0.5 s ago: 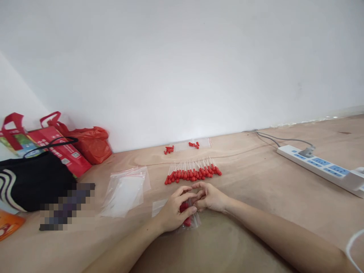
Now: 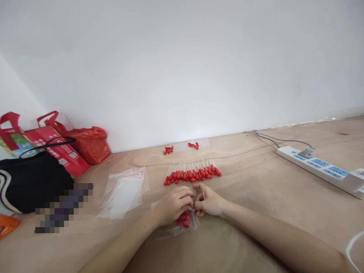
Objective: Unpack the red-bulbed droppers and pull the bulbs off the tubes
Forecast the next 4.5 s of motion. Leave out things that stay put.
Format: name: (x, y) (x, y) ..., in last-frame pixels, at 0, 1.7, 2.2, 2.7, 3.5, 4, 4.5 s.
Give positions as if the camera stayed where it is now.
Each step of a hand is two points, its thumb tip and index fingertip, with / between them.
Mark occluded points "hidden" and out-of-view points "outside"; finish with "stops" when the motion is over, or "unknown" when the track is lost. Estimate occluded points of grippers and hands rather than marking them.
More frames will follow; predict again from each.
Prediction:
clear zip bag: (177, 220) (176, 223) (177, 217) (177, 209) (181, 208) stops
bunch of red-bulbed droppers: (183, 221) (182, 222) (182, 217) (181, 210) (185, 205) (194, 194) (208, 178)
red-bulbed dropper: hidden hidden hidden hidden hidden (196, 195) (207, 189)
left hand: (191, 207)/(194, 211) (188, 210)/(183, 215) (181, 216)/(186, 194) (182, 215)/(187, 193) stops
right hand: (196, 209)/(191, 190) (190, 215)/(194, 218) (199, 220)/(194, 216) (188, 217)/(185, 209) (193, 214)/(186, 203) (198, 199)/(194, 193) (214, 174)/(214, 170)

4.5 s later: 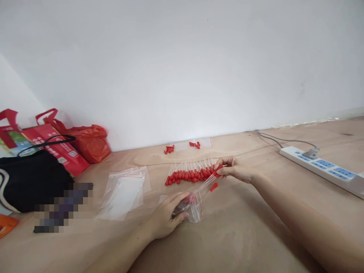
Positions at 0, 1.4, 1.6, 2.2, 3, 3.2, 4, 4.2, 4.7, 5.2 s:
bunch of red-bulbed droppers: (212, 178) (163, 177) (166, 179) stops
red-bulbed dropper: (210, 190) (217, 197) (222, 181) (207, 170) hidden hidden hidden hidden hidden hidden
bunch of red-bulbed droppers: hidden (185, 198) (185, 198) (185, 198) (185, 198) (187, 198) (192, 205) (199, 200) (212, 168) (186, 199)
left hand: (186, 214)/(190, 194) (172, 172)/(165, 173) (174, 174)/(168, 173) (171, 173)/(166, 178) (183, 212)/(186, 197) (183, 214)/(186, 196) (183, 216)/(185, 196) (182, 215)/(185, 196) (184, 223)/(194, 211) (186, 192)/(187, 197)
right hand: (217, 174)/(216, 170) (222, 201)/(214, 196) (222, 183)/(216, 179) (201, 167)/(200, 164) (200, 203)/(197, 203) (196, 203)/(194, 197) (195, 213)/(199, 204) (202, 207)/(202, 199) (216, 165)/(217, 161) (192, 214)/(186, 216)

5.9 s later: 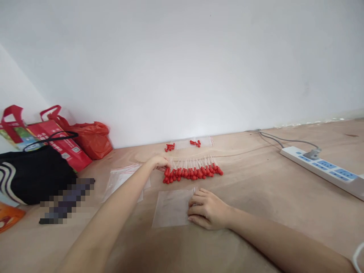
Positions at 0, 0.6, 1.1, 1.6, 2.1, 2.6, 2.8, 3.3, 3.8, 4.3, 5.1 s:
clear zip bag: (176, 208) (176, 208) (176, 208) (176, 208) (176, 208) (180, 207) (181, 208) (176, 214) (114, 199) (102, 213) (102, 213)
bunch of red-bulbed droppers: (173, 181) (167, 173) (156, 175) (159, 177) (162, 178) (162, 178) (162, 178) (162, 178) (162, 178) (162, 178) hidden
right hand: (189, 222)/(190, 217) (189, 222)/(190, 218) (189, 221)/(191, 219) (190, 221)/(190, 218) (190, 221)/(190, 219) (193, 215)/(192, 211) (195, 215)/(190, 201) (199, 204)/(194, 202) (199, 205)/(196, 206) (199, 224)/(189, 199) (199, 185)/(196, 186)

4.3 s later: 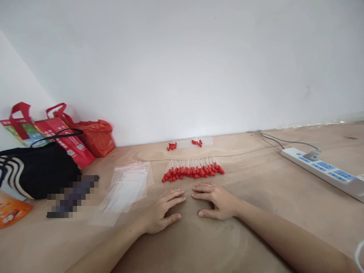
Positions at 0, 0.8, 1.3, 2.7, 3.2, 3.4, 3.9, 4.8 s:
red dropper bulb: hidden (168, 175) (173, 164) (187, 194) (183, 192) (175, 186) (167, 188) (162, 190)
clear dropper tube: hidden hidden (164, 168) (197, 196) (196, 195) (203, 183) (206, 185) (205, 188)
left hand: (179, 217)/(187, 200) (174, 173)/(174, 170) (169, 168)/(169, 167) (189, 196)/(189, 201) (183, 194)/(183, 201) (174, 190)/(177, 191) (170, 187)/(171, 190) (169, 188)/(169, 180)
right hand: (202, 220)/(191, 196) (202, 183)/(199, 183) (200, 185)/(200, 186) (198, 197)/(197, 200) (202, 196)/(201, 199) (210, 189)/(203, 187) (212, 191)/(205, 192) (206, 192)/(205, 187)

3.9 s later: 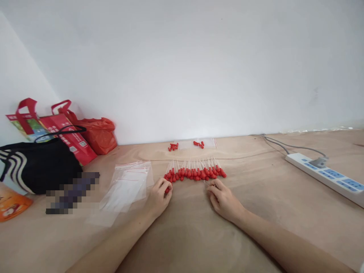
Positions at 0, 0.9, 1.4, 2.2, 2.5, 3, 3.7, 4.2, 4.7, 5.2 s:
red dropper bulb: (167, 190) (162, 192) (159, 193) (159, 193) (159, 193) (159, 193) hidden hidden hidden hidden
red dropper bulb: hidden hidden (169, 171) (188, 196) (189, 200) (183, 197) (164, 186) (160, 188) (164, 185) (165, 186)
clear dropper tube: hidden hidden (174, 164) (202, 198) (202, 202) (201, 200) (211, 192) stops
left hand: (170, 188)/(171, 191) (169, 189)/(169, 181) (174, 171)/(170, 172) (183, 198)/(185, 198) (189, 204)/(192, 197) (183, 198)/(185, 201) (166, 185)/(166, 186) (167, 188)/(165, 188) (164, 187)/(162, 184) (155, 184)/(155, 183)
right hand: (213, 194)/(206, 195) (207, 195)/(206, 189) (207, 191)/(206, 183) (203, 201)/(198, 189) (201, 201)/(196, 197) (208, 200)/(204, 201) (215, 192)/(210, 192) (208, 195)/(207, 195) (208, 194)/(206, 189) (210, 191)/(208, 188)

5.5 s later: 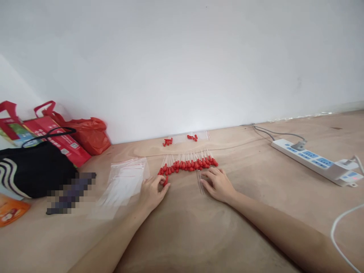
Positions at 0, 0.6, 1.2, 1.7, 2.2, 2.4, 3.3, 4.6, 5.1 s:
red dropper bulb: hidden (169, 167) (172, 171) (183, 192) (183, 192) (184, 193) (168, 182) hidden (171, 183)
clear dropper tube: hidden (173, 159) (180, 164) (193, 190) (191, 192) (192, 193) (204, 178) (201, 183) (201, 183)
left hand: (167, 184)/(164, 183) (174, 166)/(172, 166) (169, 175)/(170, 174) (176, 193)/(179, 192) (182, 193)/(184, 192) (181, 193)/(183, 195) (164, 185)/(169, 178) (186, 170)/(186, 164) (173, 175)/(175, 173)
right hand: (203, 180)/(201, 177) (204, 179)/(202, 176) (204, 178)/(201, 170) (195, 192)/(193, 189) (194, 192)/(192, 192) (194, 193)/(193, 194) (210, 179)/(205, 177) (206, 180)/(200, 179) (206, 182)/(201, 177)

